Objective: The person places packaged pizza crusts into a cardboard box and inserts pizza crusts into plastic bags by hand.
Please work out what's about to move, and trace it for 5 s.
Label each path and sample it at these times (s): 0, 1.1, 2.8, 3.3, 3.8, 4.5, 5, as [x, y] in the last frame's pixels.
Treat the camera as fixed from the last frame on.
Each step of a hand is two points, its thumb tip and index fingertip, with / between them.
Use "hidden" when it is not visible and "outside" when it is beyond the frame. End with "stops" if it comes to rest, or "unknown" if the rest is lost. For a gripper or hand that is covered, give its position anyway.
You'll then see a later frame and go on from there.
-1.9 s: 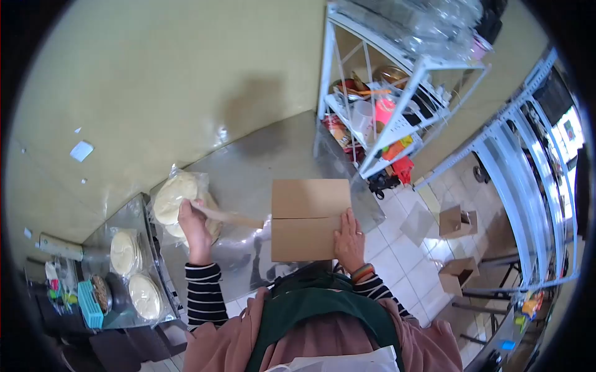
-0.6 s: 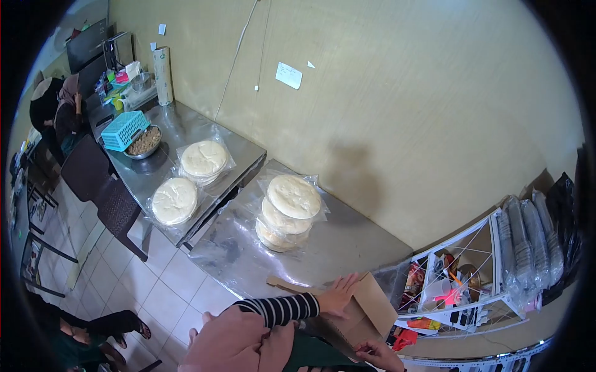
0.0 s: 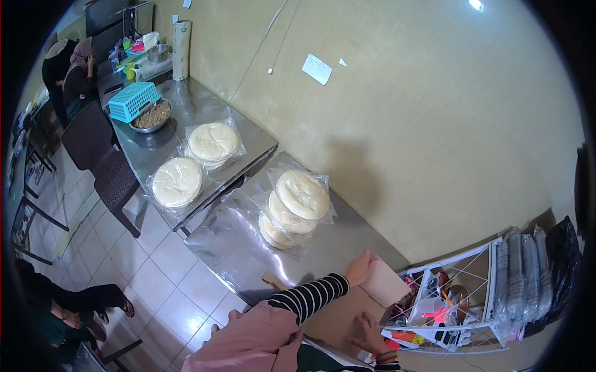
brown cardboard box: [349, 312] [348, 315] [340, 316] [325, 326] [321, 325] [336, 337] [314, 364]
packaged pizza crust: hidden [339, 318] [404, 246] hidden hidden hidden hidden
stack of packaged pizza crusts: hidden hidden [322, 318] [322, 318] [313, 322] [329, 325] [358, 310]
left hand: [377, 262]/[369, 259] [327, 276]/[320, 278] [305, 345]/[274, 333] [308, 355]/[274, 352] [303, 354]/[271, 349] [310, 360]/[282, 353] outside
right hand: [349, 340]/[359, 318] [363, 328]/[368, 325] [411, 276]/[418, 262] [379, 302]/[376, 291] [311, 322]/[296, 306] [330, 338]/[313, 314] [394, 323]/[395, 303]

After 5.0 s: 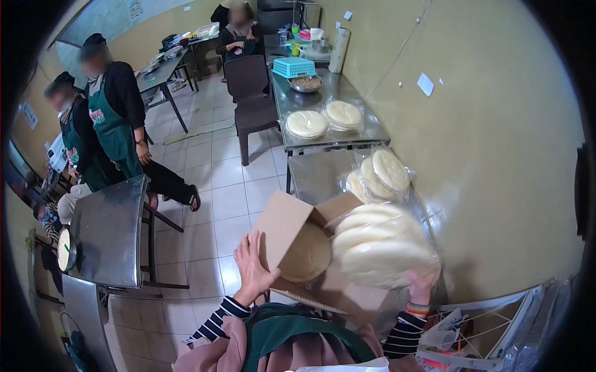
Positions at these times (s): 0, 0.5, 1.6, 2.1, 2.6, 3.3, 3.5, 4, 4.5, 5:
brown cardboard box: [315, 256] [298, 240] [236, 250] [213, 243] [215, 241] [220, 241] [222, 240] [269, 230] [272, 235] [241, 235]
stack of packaged pizza crusts: [382, 246] [401, 271] [368, 267] stops
round pizza crust: [304, 253] [304, 253] [234, 255] [213, 254] [212, 254] [187, 239] [238, 206] [326, 250] [320, 241] [271, 209]
clear plastic bag: hidden hidden [235, 255] [215, 254] [214, 254] [192, 244] [237, 208] [326, 248] [320, 238] [273, 207]
left hand: [276, 269]/[257, 233] [245, 269]/[212, 238] [180, 272]/[162, 244] [165, 274]/[145, 253] [168, 273]/[146, 251] [175, 267]/[153, 249] [190, 264]/[169, 253] [233, 256]/[217, 247] [241, 253]/[234, 250] [132, 220]/[124, 203]
right hand: [405, 274]/[416, 257] [416, 285]/[427, 290] [237, 248]/[251, 229] [220, 244]/[225, 234] [222, 243]/[225, 236] [199, 247]/[204, 239] [261, 212]/[265, 203] [339, 254]/[340, 248] [335, 227]/[342, 224] [289, 212]/[297, 196]

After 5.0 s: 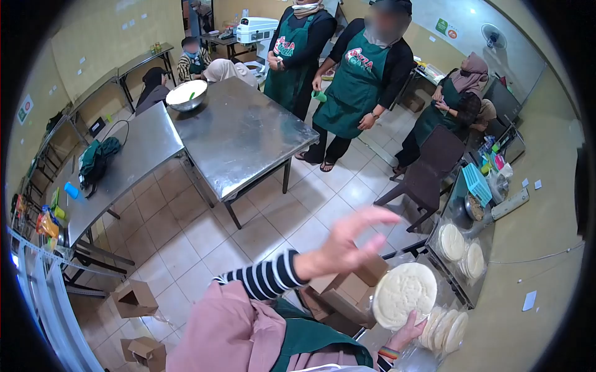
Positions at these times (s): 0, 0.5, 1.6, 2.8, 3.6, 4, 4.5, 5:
round pizza crust: [405, 296] [363, 278] [360, 256] [284, 245] [344, 287] [336, 276] [334, 206] [325, 228]
clear plastic bag: [407, 296] [367, 274] [375, 253] [281, 241] [358, 285] [348, 274] [350, 199] [331, 227]
left hand: [382, 239]/[392, 218] [309, 214]/[317, 209] [350, 249]/[357, 243] [259, 243]/[267, 238] [345, 283]/[349, 278] [337, 269]/[337, 268] [305, 191]/[321, 187] [295, 201]/[309, 205]
right hand: [414, 312]/[426, 306] [376, 292]/[380, 290] [414, 248]/[422, 238] [399, 134]/[408, 128] [459, 141]/[466, 139] [454, 152]/[458, 148] [394, 213]/[393, 207] [379, 200]/[380, 193]

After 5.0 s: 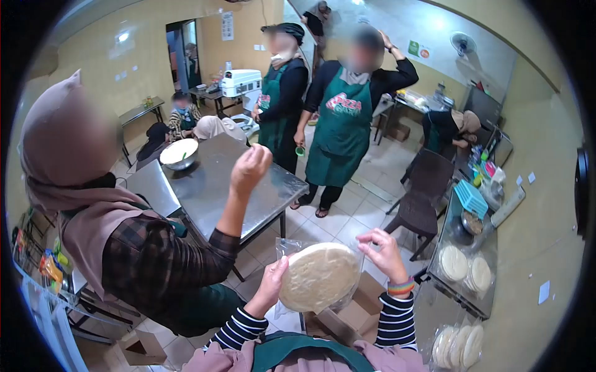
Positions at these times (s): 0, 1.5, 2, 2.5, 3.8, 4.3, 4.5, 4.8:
round pizza crust: [319, 276] [327, 308] [339, 305] [369, 309] [437, 321] stops
clear plastic bag: [319, 276] [325, 305] [345, 307] [395, 286] [399, 271] [413, 276] hidden hidden
round pizza crust: [473, 345] [473, 345] [473, 345] [473, 345] [477, 342] [436, 321] [391, 312] [358, 298]
clear plastic bag: [474, 345] [474, 345] [474, 345] [474, 345] [478, 341] [436, 321] [397, 308] [363, 292]
left hand: [283, 257]/[297, 259] [322, 272]/[331, 273] [324, 277]/[334, 277] [385, 268]/[388, 273] [383, 263]/[392, 259] [402, 286]/[404, 275] [386, 290]/[390, 295] [350, 287]/[359, 292]
right hand: [361, 246]/[362, 239] [363, 307]/[363, 304] [377, 310]/[373, 304] [404, 309]/[401, 300] [475, 336]/[478, 335] [487, 309]/[487, 309] [440, 291]/[438, 288] [402, 303]/[404, 297]

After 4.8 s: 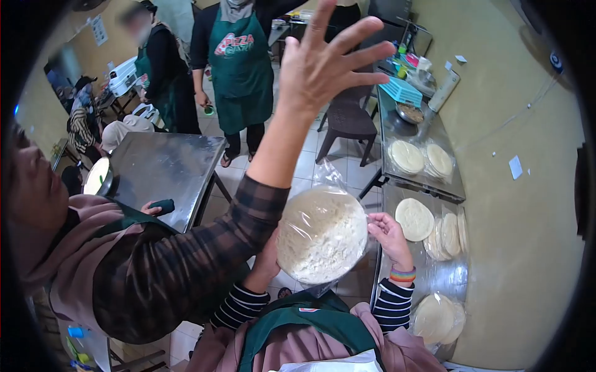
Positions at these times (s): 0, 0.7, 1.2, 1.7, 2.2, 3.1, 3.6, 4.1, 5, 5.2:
round pizza crust: [321, 235] [343, 252] [335, 257] [317, 233] [296, 260] [269, 264] [314, 261] [428, 219] [393, 204] [389, 209]
clear plastic bag: [323, 226] [342, 249] [336, 253] [329, 239] [329, 257] [289, 254] [305, 251] [343, 200] [345, 176] [337, 187]
left hand: [305, 231]/[318, 230] [313, 232]/[325, 236] [302, 241]/[313, 242] [302, 256]/[305, 246] [269, 250]/[282, 246] [234, 257]/[257, 258] [280, 247]/[293, 254] [316, 192]/[317, 192] [329, 193]/[327, 179] [320, 199]/[316, 187]
right hand: [371, 223]/[370, 214] [388, 217]/[388, 215] [386, 210]/[385, 210] [346, 222]/[348, 221] [373, 231]/[376, 227] [337, 251]/[329, 245] [342, 261]/[339, 251] [436, 233]/[435, 228] [397, 209]/[411, 202] [398, 212]/[412, 204]

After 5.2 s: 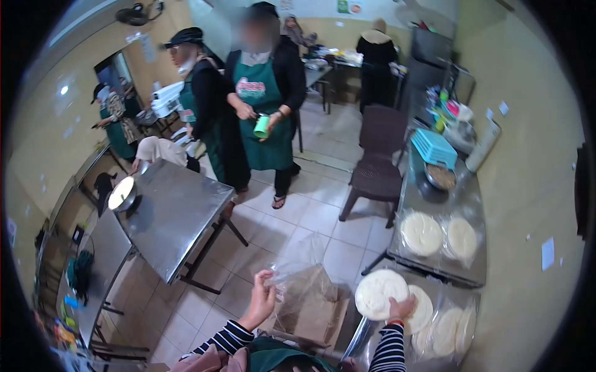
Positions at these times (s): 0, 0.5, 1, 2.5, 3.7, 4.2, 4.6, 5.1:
round pizza crust: [382, 295] [413, 303] stops
clear plastic bag: [296, 277] [288, 285] [304, 279] [277, 281] hidden hidden hidden hidden
packaged pizza crust: [447, 332] [447, 332] [447, 332] [452, 332] [251, 303] [217, 305] [216, 287] [195, 264]
left hand: [273, 286]/[270, 273] [270, 299]/[283, 298] [279, 297]/[291, 298] [257, 296]/[269, 296] [225, 281]/[242, 283] [193, 275]/[210, 286] [179, 260]/[200, 264] [158, 257]/[178, 253]
right hand: [390, 300]/[412, 294] [435, 316]/[446, 313] [403, 343]/[406, 345] [455, 328]/[457, 324] [317, 296]/[327, 279] [235, 294]/[242, 283] [265, 282]/[274, 275] [243, 294]/[251, 284]

